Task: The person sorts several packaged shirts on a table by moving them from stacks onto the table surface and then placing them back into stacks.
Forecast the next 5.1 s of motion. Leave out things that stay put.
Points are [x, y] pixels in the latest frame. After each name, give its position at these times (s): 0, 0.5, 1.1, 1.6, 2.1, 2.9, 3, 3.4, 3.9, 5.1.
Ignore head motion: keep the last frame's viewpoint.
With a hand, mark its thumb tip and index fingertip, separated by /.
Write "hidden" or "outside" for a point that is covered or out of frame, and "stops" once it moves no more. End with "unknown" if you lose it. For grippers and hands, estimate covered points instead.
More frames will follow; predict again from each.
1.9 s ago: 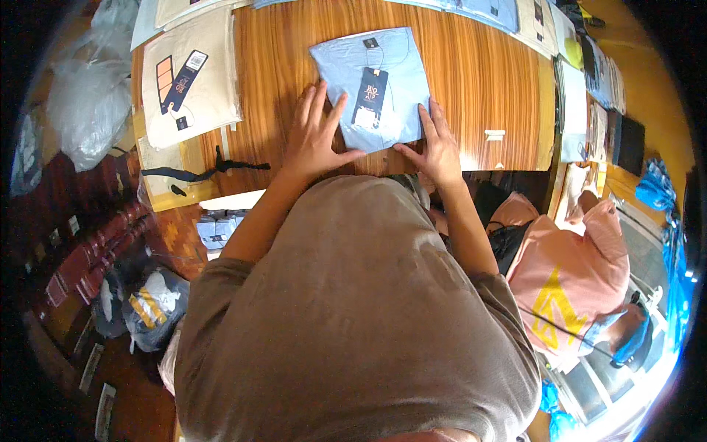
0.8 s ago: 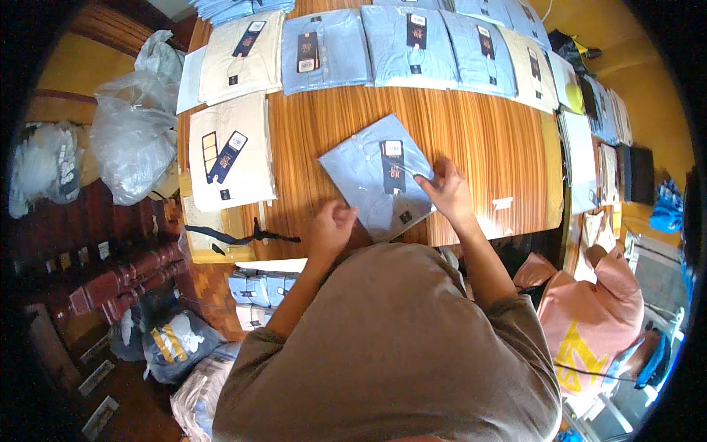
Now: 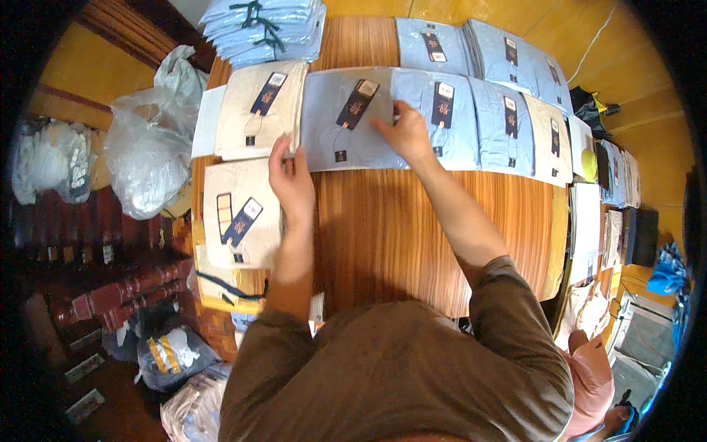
light blue packaged shirt: [431, 46] [431, 46] [429, 43] [434, 12] [418, 266] [416, 272] [417, 271] [418, 267] [407, 277] [401, 271]
left hand: [299, 152]/[281, 142] [348, 164]/[357, 172] [370, 218]/[364, 221] [374, 215]/[369, 213] [365, 244]/[386, 241] [395, 284]/[387, 262] [398, 302]/[394, 276] [378, 294]/[375, 271] [399, 269]/[397, 244] [348, 276]/[343, 271]
right hand: [374, 119]/[388, 110] [445, 91]/[449, 86] [397, 59]/[411, 53] [447, 2]/[458, 1] [480, 248]/[478, 229] [437, 274]/[445, 256] [436, 276]/[442, 256] [429, 304]/[433, 280] [410, 274]/[410, 250] [444, 285]/[449, 278]

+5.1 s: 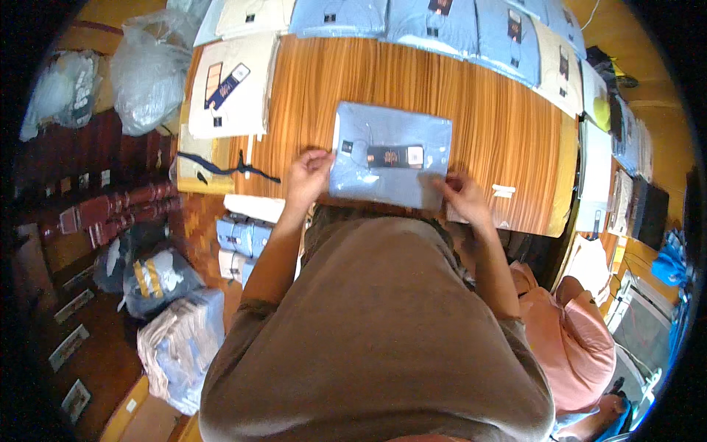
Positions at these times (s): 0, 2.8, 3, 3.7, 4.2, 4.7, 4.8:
light blue packaged shirt: [390, 156] outside stops
light blue packaged shirt: outside outside outside outside outside [506, 82] [490, 121]
right hand: [438, 183]/[444, 181] [458, 177]/[467, 160] [460, 172]/[467, 154] [518, 15]/outside outside [550, 101]/[538, 99] [522, 133]/[509, 131]

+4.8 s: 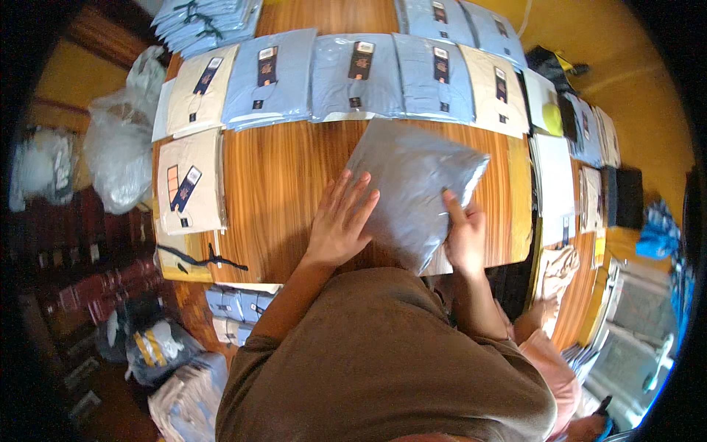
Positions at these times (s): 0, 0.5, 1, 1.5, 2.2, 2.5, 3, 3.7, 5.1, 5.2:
light blue packaged shirt: [414, 190] [349, 223] [347, 223] [349, 222] [388, 200] [418, 45] [347, 8] [354, 3] stops
light blue packaged shirt: [434, 19] [434, 19] [434, 19] [434, 19] [434, 19] [434, 19] [434, 19] [432, 13] [297, 241] [298, 241]
left hand: [373, 226]/[374, 191] [335, 218]/[333, 214] [335, 255]/[329, 255] [325, 248]/[327, 250] [332, 231]/[325, 216] [311, 204]/[295, 176] [310, 213]/[297, 183] [308, 214]/[296, 184] [216, 224]/[255, 193] [219, 221]/[258, 192]
right hand: [451, 191]/[440, 190] [371, 249]/[382, 220] [373, 246]/[381, 220] [368, 245]/[379, 219] [408, 225]/[408, 217] [452, 78]/[449, 70] [351, 27]/[348, 9] [403, 20]/[420, 16] [343, 241]/[341, 231] [344, 240]/[342, 229]

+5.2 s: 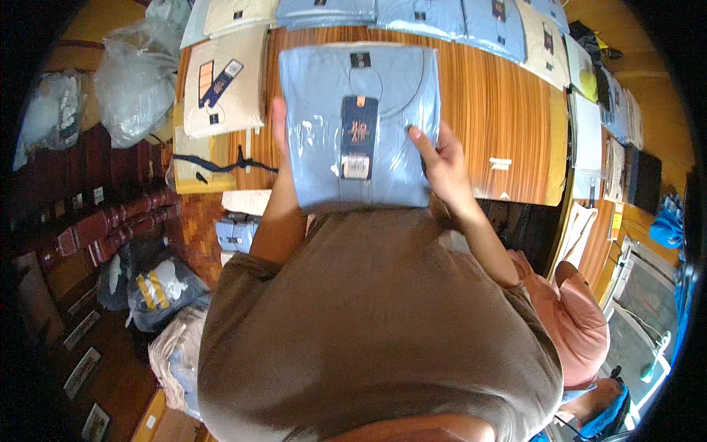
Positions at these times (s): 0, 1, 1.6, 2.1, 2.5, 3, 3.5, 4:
light blue packaged shirt: [359, 127] outside outside stops
light blue packaged shirt: hidden hidden outside outside outside [385, 124] [367, 117] [381, 123]
left hand: [266, 102]/[318, 74] [355, 87]/[349, 67] [347, 100]/[345, 82] [351, 95]/[349, 77] [355, 92]/[353, 76] [320, 109]/[352, 101] [316, 110]/[312, 100] [354, 156]/[329, 128]
right hand: [413, 128]/[409, 122] outside outside outside outside [452, 136]/[436, 119] [392, 176]/[381, 154] [412, 146]/[417, 115]

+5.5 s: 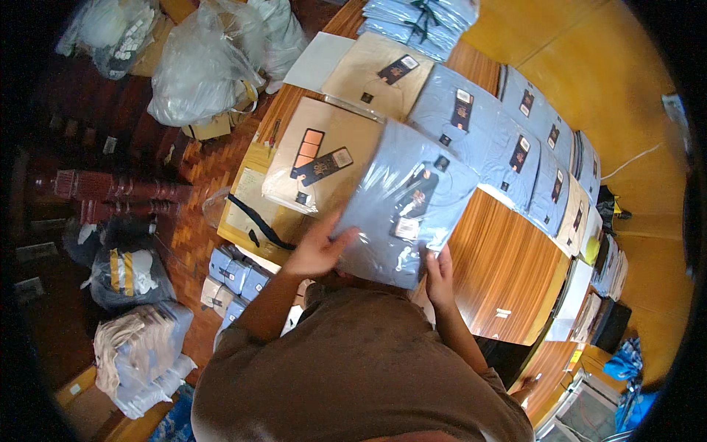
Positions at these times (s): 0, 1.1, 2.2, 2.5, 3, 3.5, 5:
light blue packaged shirt: [407, 204] [177, 202] [254, 149] [263, 146] [267, 146] [275, 153] [288, 149]
cream packaged shirt: [320, 158] [320, 158] [320, 158] [320, 158] [337, 165] [344, 192] [365, 182]
small red thread snips: hidden hidden [440, 256] [433, 236] [397, 201] [396, 226] [408, 219]
left hand: [352, 228]/[350, 198] [163, 243]/[156, 231] [222, 162]/[221, 146] [234, 155]/[231, 139] [246, 156]/[240, 139] [253, 161]/[247, 143] [316, 226]/[318, 171]
right hand: [427, 249]/[427, 234] [353, 169]/[350, 158] [430, 258]/[432, 255] [422, 238]/[427, 240] [377, 193]/[389, 205] [375, 217]/[385, 224] [390, 213]/[397, 217]

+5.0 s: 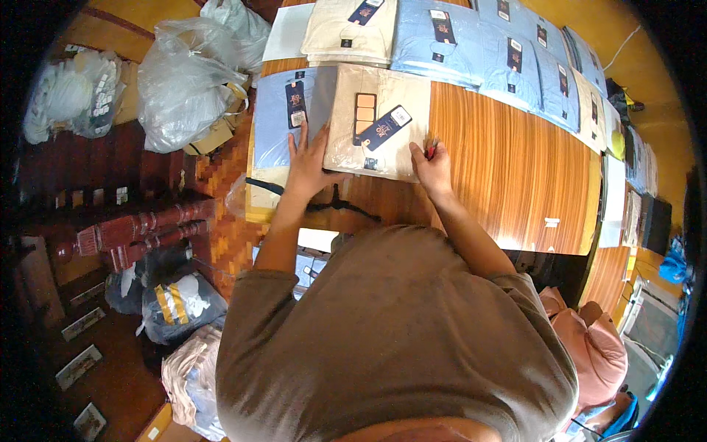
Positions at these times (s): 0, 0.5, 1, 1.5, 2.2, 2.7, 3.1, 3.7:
light blue packaged shirt: [291, 116] [308, 115] [317, 114] [296, 119] [287, 117] stops
cream packaged shirt: [377, 122] [395, 130] [407, 127] [398, 125] [372, 122] stops
small red thread snips: [431, 148] [450, 163] [465, 158] [455, 152] [433, 144] [451, 179] [362, 185] [262, 197]
left hand: [342, 181]/[327, 126] [321, 181]/[301, 127] [331, 168]/[309, 124] [295, 170]/[281, 129] [331, 169]/[310, 128] [368, 186]/[356, 161] [313, 199]/[315, 194] [270, 197]/[251, 200]
right hand: [411, 146]/[420, 150] [428, 156]/[434, 153] [442, 149]/[452, 153] [432, 147]/[440, 147] [410, 135]/[417, 147] [445, 165]/[442, 167] [411, 198]/[409, 179] [500, 187]/[505, 172]

